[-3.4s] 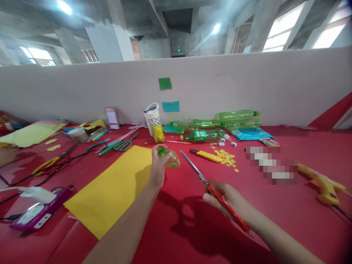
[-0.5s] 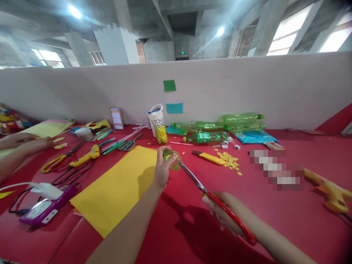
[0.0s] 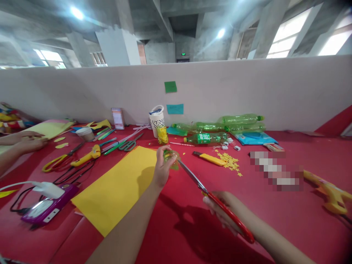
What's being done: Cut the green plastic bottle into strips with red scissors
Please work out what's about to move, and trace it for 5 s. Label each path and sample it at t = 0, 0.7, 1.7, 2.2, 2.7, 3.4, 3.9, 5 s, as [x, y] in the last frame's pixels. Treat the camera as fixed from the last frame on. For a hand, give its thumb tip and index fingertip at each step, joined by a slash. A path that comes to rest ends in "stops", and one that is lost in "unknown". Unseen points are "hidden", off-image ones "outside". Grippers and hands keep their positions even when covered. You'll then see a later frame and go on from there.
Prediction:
green plastic bottle top: [173, 159] [174, 159] [175, 160] [175, 161] [174, 160] [173, 159] [173, 160] [180, 164]

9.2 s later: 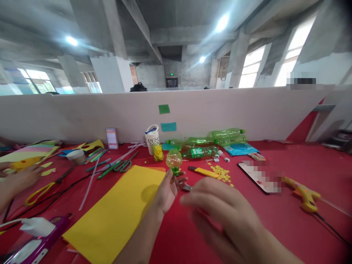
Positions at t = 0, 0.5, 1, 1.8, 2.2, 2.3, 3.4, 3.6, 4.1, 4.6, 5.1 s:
green plastic bottle top: [174, 161] [176, 163] [177, 165] [190, 175] [191, 175] [191, 175] [189, 174] [190, 175] [191, 175] stops
left hand: [173, 170]/[178, 172] [175, 173]/[179, 173] [180, 176]/[181, 173] [192, 186]/[189, 179] [192, 187]/[190, 179] [192, 186]/[190, 179] [191, 185]/[191, 181] [192, 187]/[191, 181] [192, 186]/[192, 182] [192, 185]/[194, 186] [191, 183]/[191, 186]

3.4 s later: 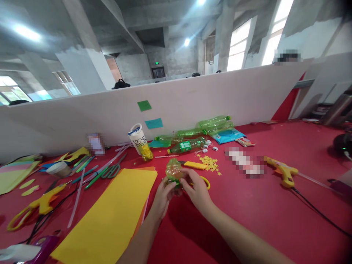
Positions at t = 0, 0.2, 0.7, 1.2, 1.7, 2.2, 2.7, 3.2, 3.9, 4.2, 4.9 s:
right hand: [182, 180]/[178, 172] [182, 179]/[180, 174] [182, 179]/[183, 180] [182, 181]/[181, 184] [180, 183]/[178, 188] [180, 185]/[175, 186] [185, 178]/[179, 178] [183, 179]/[181, 178] [180, 184]/[176, 187] [179, 188]/[175, 190] [179, 186]/[176, 186]

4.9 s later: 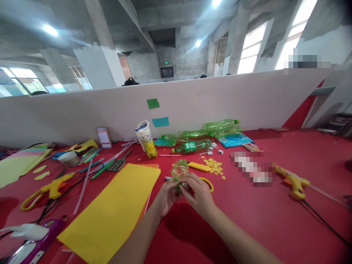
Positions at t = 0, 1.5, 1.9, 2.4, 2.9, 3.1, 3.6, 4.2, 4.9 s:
green plastic bottle top: [180, 172] [181, 174] [183, 176] [184, 175] [181, 174] [182, 174] [185, 175] stops
left hand: [180, 182]/[180, 181] [182, 184]/[184, 184] [181, 184]/[184, 185] [184, 185]/[186, 184] [185, 184]/[185, 178] [184, 184]/[185, 181] [184, 185]/[187, 185] [183, 181]/[189, 190] [182, 183]/[187, 189]
right hand: [183, 185]/[179, 184] [188, 179]/[185, 175] [186, 177]/[189, 181] [190, 176]/[195, 165] [188, 177]/[185, 173] [188, 178]/[184, 173] [190, 177]/[190, 179] [193, 171]/[193, 173] [193, 175]/[187, 172]

